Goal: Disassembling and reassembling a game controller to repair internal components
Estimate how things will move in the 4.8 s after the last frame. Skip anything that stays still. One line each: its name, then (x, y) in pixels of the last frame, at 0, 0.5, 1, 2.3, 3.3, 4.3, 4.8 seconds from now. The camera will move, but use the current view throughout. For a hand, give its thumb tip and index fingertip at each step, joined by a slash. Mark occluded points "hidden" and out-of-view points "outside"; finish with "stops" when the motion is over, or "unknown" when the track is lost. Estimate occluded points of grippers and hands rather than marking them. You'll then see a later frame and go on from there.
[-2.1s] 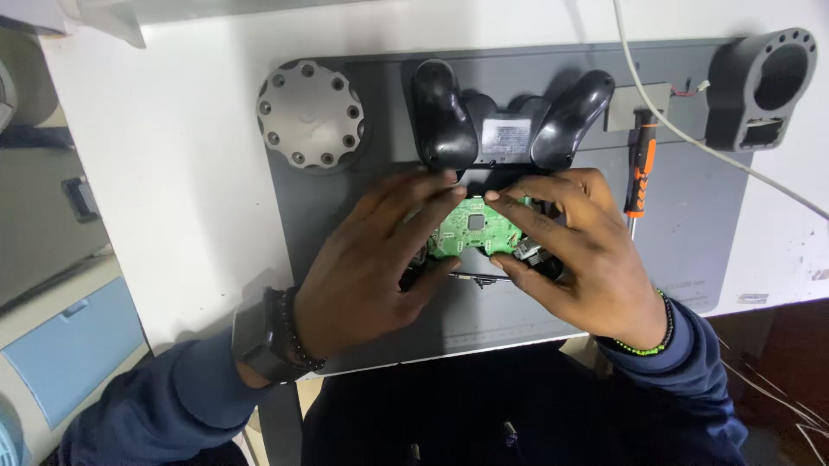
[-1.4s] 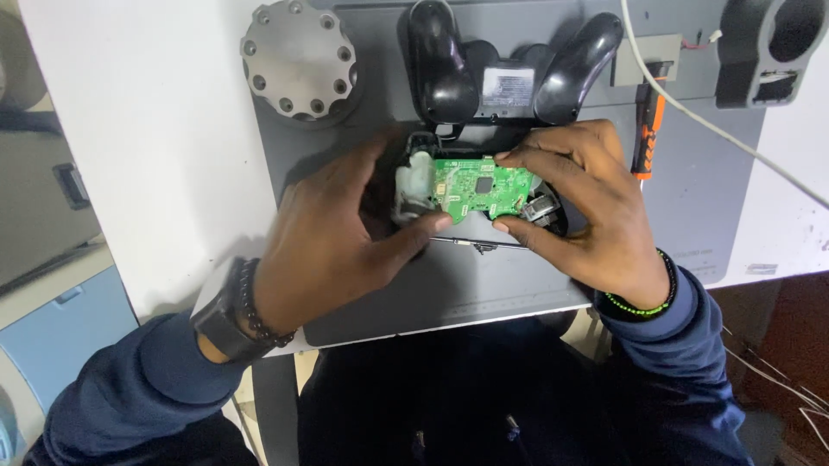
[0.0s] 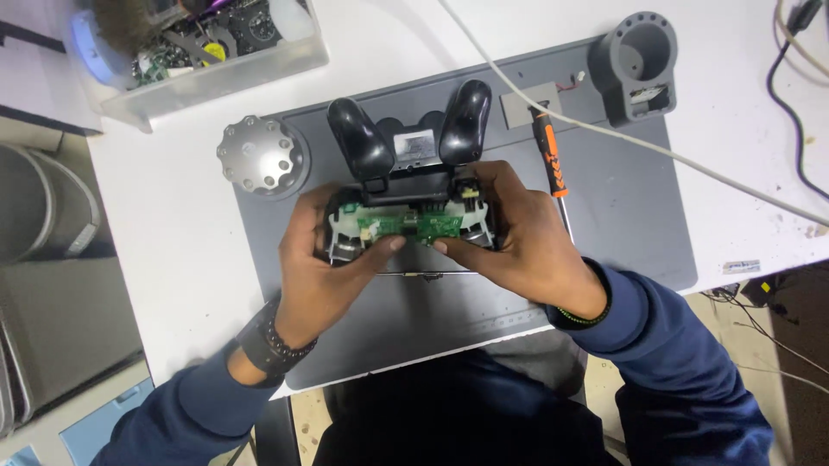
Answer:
open game controller with green circuit board: (411, 224) (413, 231) (414, 242) (427, 258) (424, 250) (428, 267) (425, 263)
left hand: (395, 243)/(351, 195) (396, 251)/(368, 218) (399, 254)/(368, 205) (410, 266)/(388, 223) (404, 256)/(392, 218) (407, 262)/(411, 245) (401, 257)/(397, 245)
right hand: (440, 245)/(466, 179) (434, 245)/(448, 192) (445, 259)/(450, 194) (450, 261)/(446, 230) (458, 255)/(445, 214) (447, 276)/(448, 240) (449, 275)/(442, 224)

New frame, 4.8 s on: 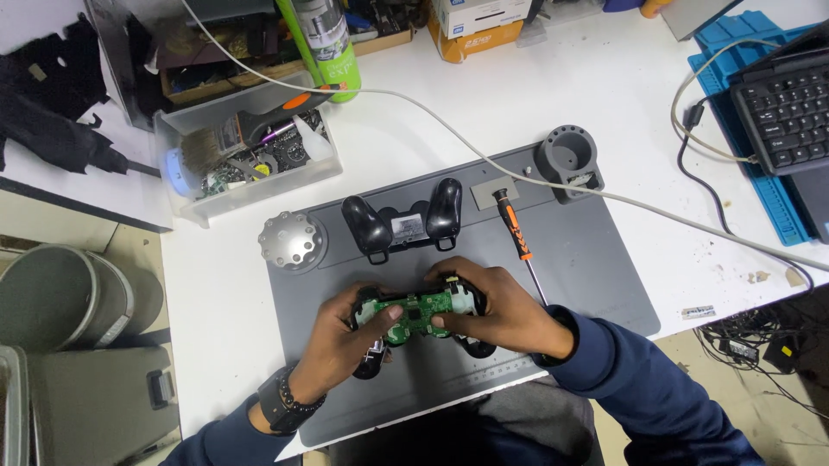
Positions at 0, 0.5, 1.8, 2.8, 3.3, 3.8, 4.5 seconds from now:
open game controller with green circuit board: (416, 315) (414, 309) (411, 314) (397, 301) (394, 297) (398, 298) (399, 284)
left hand: (397, 311)/(395, 304) (397, 306)/(398, 291) (401, 325)/(383, 295) (382, 306)/(367, 288) (381, 302)/(367, 281) (382, 303)/(368, 283) (388, 285)/(368, 264)
right hand: (434, 321)/(426, 281) (438, 309)/(428, 267) (433, 311)/(431, 280) (531, 13)/outside outside outside (591, 259)/(592, 239)

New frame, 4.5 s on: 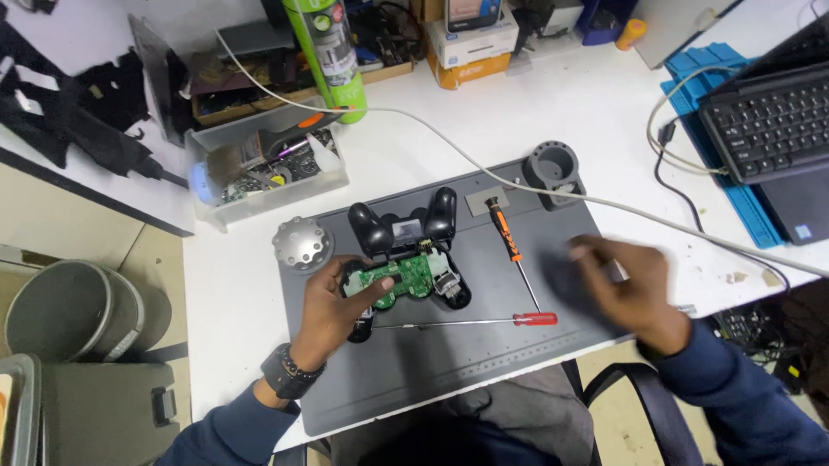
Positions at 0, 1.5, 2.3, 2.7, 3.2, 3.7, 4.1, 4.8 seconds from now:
open game controller with green circuit board: (400, 278) (421, 284) (436, 282) (439, 287) (439, 295) (444, 298) (446, 299) (434, 278)
left hand: (390, 278)/(373, 260) (410, 285)/(395, 267) (394, 295)/(408, 276) (401, 304)/(411, 287) (410, 312)/(416, 282) (410, 327)/(414, 298) (415, 334)/(419, 302) (413, 303)/(414, 285)
right hand: (574, 254)/(574, 236) (438, 274)/(431, 254) (457, 262)/(449, 243) (460, 263)/(449, 245) (456, 269)/(433, 253) (458, 254)/(435, 252) (459, 255)/(438, 257) (451, 262)/(430, 245)

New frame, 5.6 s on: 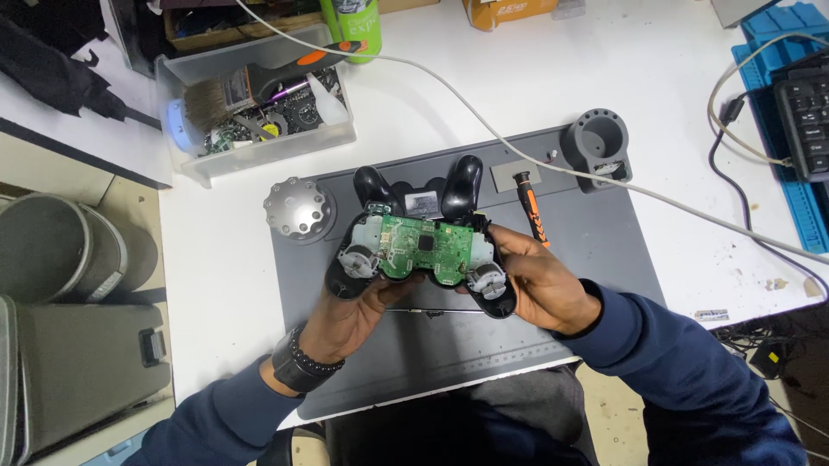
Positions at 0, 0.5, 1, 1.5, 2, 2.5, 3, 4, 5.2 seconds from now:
open game controller with green circuit board: (425, 246) (434, 245) (436, 248) (437, 259) (439, 257) (435, 260) (435, 259) (449, 264) (455, 283)
left hand: (375, 269)/(381, 225) (397, 286)/(400, 246) (404, 290)/(422, 266) (404, 303)/(430, 285) (414, 297)/(435, 270) (406, 302)/(432, 278) (412, 304)/(426, 270) (410, 292)/(422, 264) (434, 299)/(434, 292)
right hand: (487, 263)/(456, 233) (469, 286)/(457, 265) (471, 281)/(460, 266) (476, 280)/(462, 280) (476, 279)/(463, 276) (475, 277)/(461, 281) (479, 289)/(452, 267) (475, 274)/(462, 220) (467, 270)/(439, 277)

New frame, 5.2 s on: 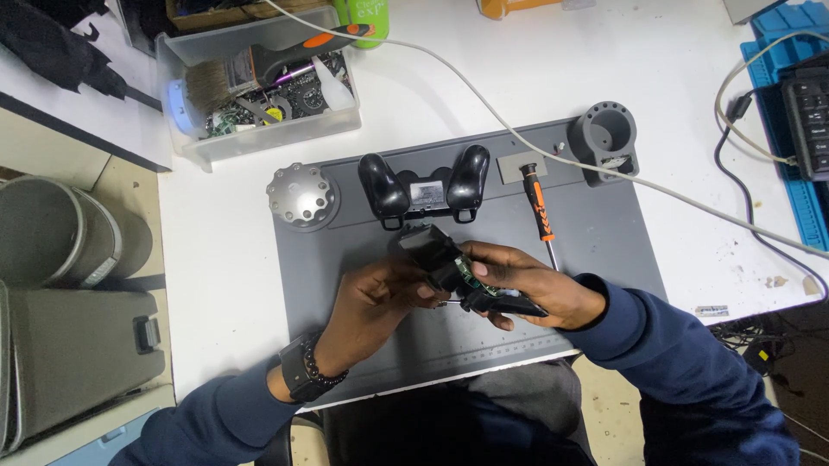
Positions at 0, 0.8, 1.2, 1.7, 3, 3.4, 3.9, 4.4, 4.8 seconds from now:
open game controller with green circuit board: (460, 274) (462, 282) (463, 282) (467, 269) (465, 274) (466, 268) (466, 270) (463, 268) (466, 258)
left hand: (439, 290)/(438, 283) (432, 284)/(425, 299) (435, 292)/(436, 302) (466, 306)/(454, 304) (457, 313)/(443, 318) (452, 307)/(439, 280) (441, 301)/(430, 285) (443, 299)/(431, 290) (413, 280)/(421, 252)
right hand: (473, 261)/(444, 268) (470, 279)/(443, 270) (473, 284)/(449, 273) (473, 265)/(453, 258) (472, 273)/(449, 265) (474, 263)/(455, 257) (474, 269)/(455, 260) (475, 268)/(458, 259) (475, 266)/(466, 243)

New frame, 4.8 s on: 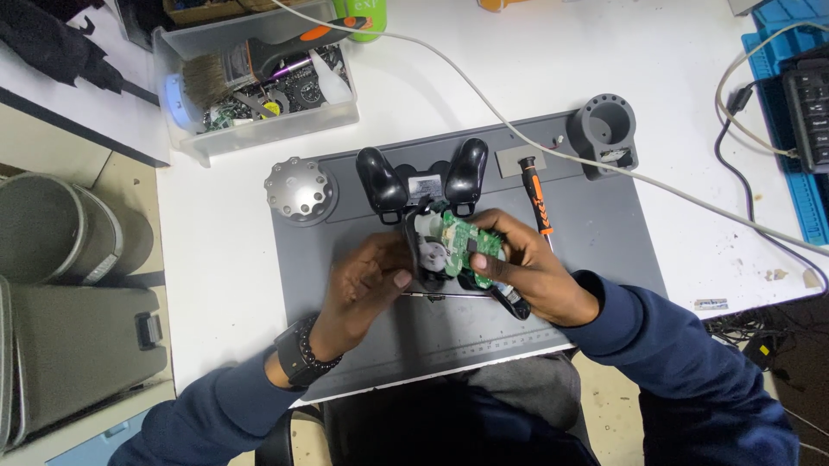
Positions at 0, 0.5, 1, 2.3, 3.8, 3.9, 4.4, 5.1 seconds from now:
open game controller with green circuit board: (464, 251) (451, 247) (435, 259) (420, 250) (427, 256) (428, 254) (427, 253) (443, 278)
left hand: (411, 273)/(419, 245) (427, 273)/(413, 222) (418, 264)/(397, 222) (417, 251)/(389, 225) (425, 253)/(401, 224) (430, 257)/(406, 223) (414, 255)/(389, 216) (443, 277)/(434, 254)
right hand: (473, 259)/(464, 236) (478, 259)/(465, 220) (470, 266)/(457, 231) (479, 263)/(467, 224) (473, 267)/(473, 236) (473, 268)/(475, 237) (461, 271)/(467, 239) (457, 277)/(455, 274)

